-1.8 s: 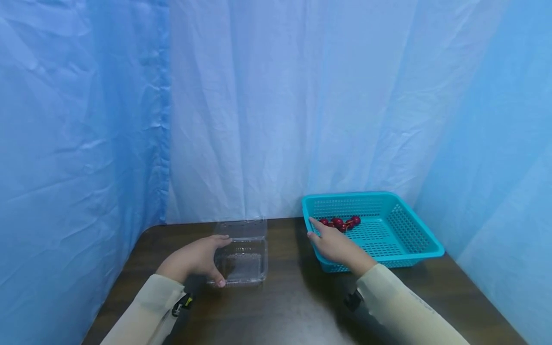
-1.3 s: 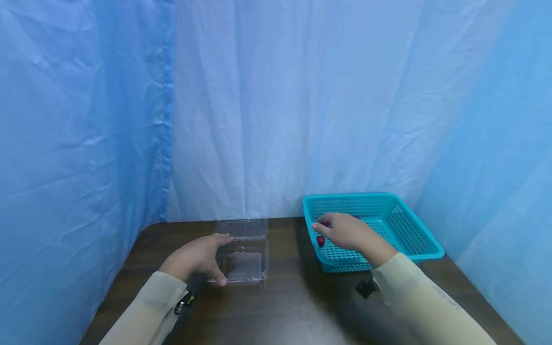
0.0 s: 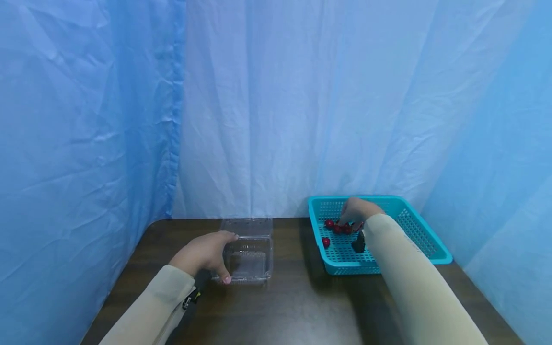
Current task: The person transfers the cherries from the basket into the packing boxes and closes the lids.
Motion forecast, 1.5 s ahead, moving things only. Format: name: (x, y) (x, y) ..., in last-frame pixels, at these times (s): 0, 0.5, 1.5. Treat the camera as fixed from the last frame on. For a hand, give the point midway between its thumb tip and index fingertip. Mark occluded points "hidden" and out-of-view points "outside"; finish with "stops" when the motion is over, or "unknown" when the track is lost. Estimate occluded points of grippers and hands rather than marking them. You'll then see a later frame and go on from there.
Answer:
red cherry: hidden (347, 228) (336, 210)

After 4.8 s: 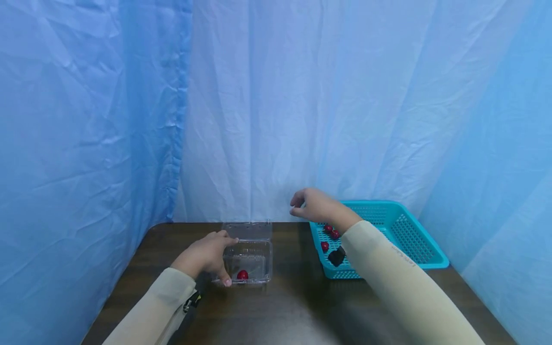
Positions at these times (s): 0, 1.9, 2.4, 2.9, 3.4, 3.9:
red cherry: hidden hidden (359, 232) (359, 228) (336, 213) hidden

